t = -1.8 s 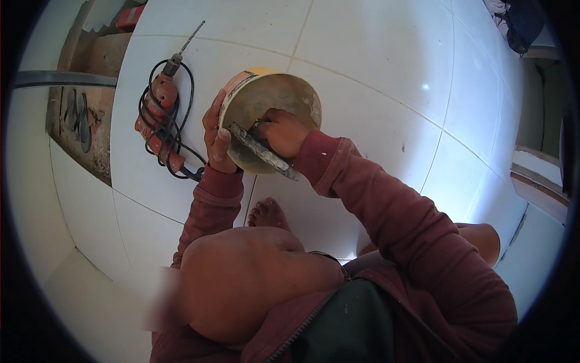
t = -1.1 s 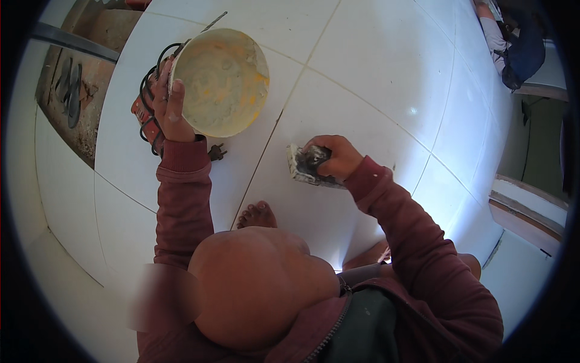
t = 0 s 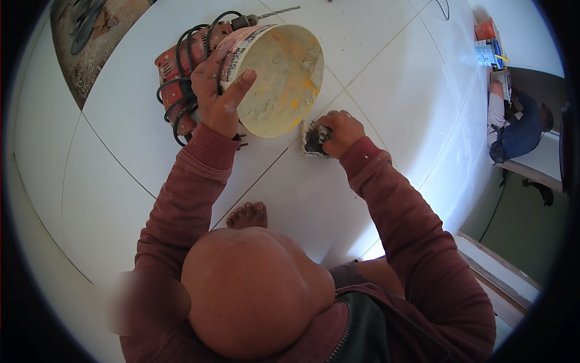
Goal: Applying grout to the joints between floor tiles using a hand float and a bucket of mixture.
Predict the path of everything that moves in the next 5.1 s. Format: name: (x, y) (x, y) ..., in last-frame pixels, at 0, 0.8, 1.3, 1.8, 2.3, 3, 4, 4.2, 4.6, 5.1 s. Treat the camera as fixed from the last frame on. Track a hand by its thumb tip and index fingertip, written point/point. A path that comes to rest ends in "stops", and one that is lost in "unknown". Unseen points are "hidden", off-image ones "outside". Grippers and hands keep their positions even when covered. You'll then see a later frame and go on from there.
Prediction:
black hand grout float: (317, 140) (327, 130) (286, 164) (352, 127) (280, 183) (330, 135) (284, 187) (284, 187) (278, 169) (282, 197)
left hand: (251, 76)/(232, 46) (254, 68)/(237, 40) (247, 69)/(236, 41) (245, 74)/(231, 48) (249, 66)/(239, 39) (242, 69)/(231, 43) (244, 73)/(234, 39) (242, 70)/(230, 41) stops
right hand: (329, 139)/(318, 129) (335, 130)/(328, 120) (299, 172)/(289, 162) (359, 127)/(352, 112) (292, 180)/(284, 170) (340, 132)/(330, 124) (289, 189)/(285, 181) (289, 190)/(284, 181) (291, 169)/(283, 159) (279, 195)/(275, 187)

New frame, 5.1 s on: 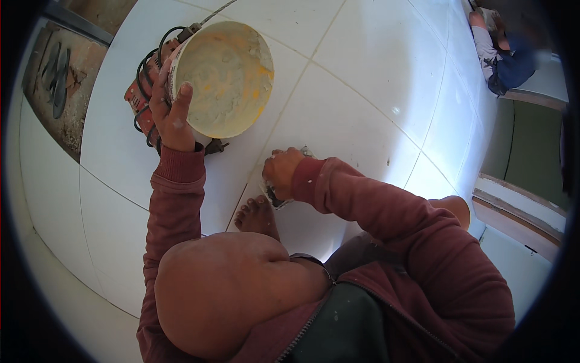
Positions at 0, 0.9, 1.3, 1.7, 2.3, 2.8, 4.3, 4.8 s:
yellow plastic grout bucket: (222, 80) (243, 86) (272, 85) (277, 91) (257, 82) (85, 315) (126, 235) (128, 235)
black hand grout float: (281, 183) (350, 129) (299, 141) (317, 130) (369, 113) (373, 83) (250, 231) (256, 243)
left hand: (186, 81)/(172, 56) (216, 78)/(197, 49) (256, 57)/(236, 36) (273, 82)/(246, 50) (222, 56)/(212, 38) unknown
right hand: (277, 183)/(271, 176) (366, 121)/(340, 110) (312, 147)/(292, 136) (321, 118)/(312, 104) (379, 101)/(371, 98) (383, 86)/(385, 75) (258, 229)/(245, 224) (263, 240)/(250, 233)

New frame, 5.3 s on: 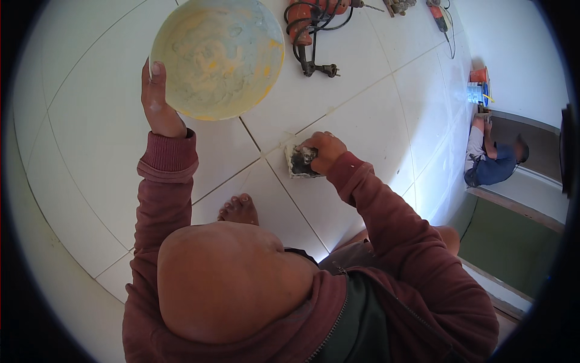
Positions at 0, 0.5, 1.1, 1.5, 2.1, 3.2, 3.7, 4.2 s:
black hand grout float: (304, 161) (304, 139) (317, 150) (303, 172) (326, 127) (331, 124) (349, 130) (267, 169)
left hand: (152, 59)/(165, 48) (146, 54)/(162, 43) (150, 58)/(164, 45) (155, 55)/(166, 42) (158, 56)/(170, 43) (160, 55)/(174, 39) (154, 59)/(168, 42) (147, 52)/(160, 39)
right hand: (316, 158)/(302, 148) (317, 148)/(306, 134) (329, 147)/(315, 138) (313, 159)/(300, 150) (339, 134)/(324, 124) (343, 132)/(330, 121) (356, 129)/(344, 114) (287, 164)/(278, 148)

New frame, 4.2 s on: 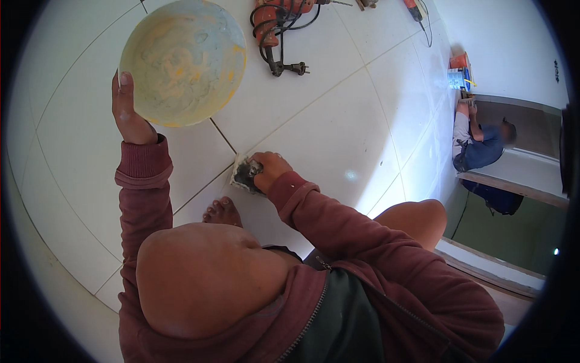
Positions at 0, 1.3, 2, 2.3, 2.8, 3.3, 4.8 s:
yellow plastic grout bucket: (182, 63) (213, 96) (209, 97) (207, 100) (239, 52) stops
black hand grout float: (247, 174) (229, 124) (207, 129) (230, 140) (401, 151) (403, 230) (356, 181)
left hand: (122, 71)/(135, 58) (192, 112)/(167, 78) (176, 114)/(160, 77) (161, 114)/(154, 80) (195, 48)/(198, 42) (178, 40)/(177, 31) (341, 155)/(350, 138)
right hand: (266, 168)/(256, 153) (232, 110)/(229, 112) (208, 115)/(209, 114) (231, 119)/(234, 125) (415, 157)/(397, 139) (405, 239)/(400, 223) (361, 180)/(360, 178)

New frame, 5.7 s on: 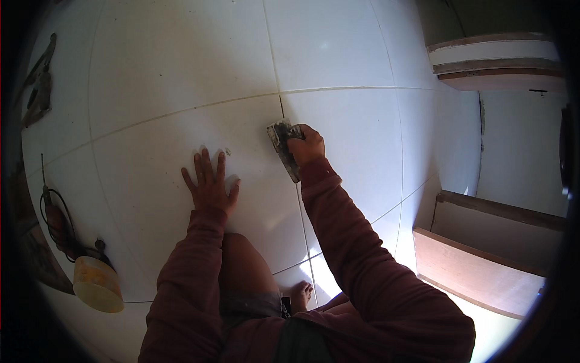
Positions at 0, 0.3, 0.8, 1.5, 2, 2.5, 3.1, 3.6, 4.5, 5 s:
black hand grout float: (285, 149) (284, 140) (276, 134) (280, 118) (297, 129) (294, 111) (286, 110) (294, 88) (313, 196) (293, 193)
right hand: (288, 142)/(291, 134) (288, 133)/(293, 122) (284, 124)/(286, 115) (292, 106)/(292, 102) (306, 130)/(296, 118) (304, 113)/(299, 99) (292, 111)/(291, 100) (300, 89)/(294, 83) (319, 189)/(306, 178) (301, 189)/(299, 175)

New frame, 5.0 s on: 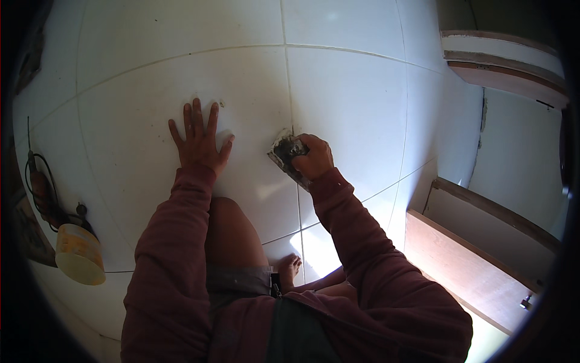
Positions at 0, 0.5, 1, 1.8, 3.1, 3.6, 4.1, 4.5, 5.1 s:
yellow plastic grout bucket: (80, 254) (80, 254) (80, 254) (80, 254) (194, 241) (203, 243) (204, 249) (201, 257) (197, 245)
black hand grout float: (290, 157) (304, 65) (320, 204) (323, 203) (228, 227) (260, 213) (214, 220) (198, 222) (248, 232)
right hand: (299, 153)/(299, 138) (314, 68)/(307, 55) (329, 196)/(314, 189) (334, 194)/(308, 188) (247, 231)/(228, 225) (265, 217)/(254, 193) (208, 219)/(210, 198) (193, 217)/(191, 209) (261, 221)/(248, 217)

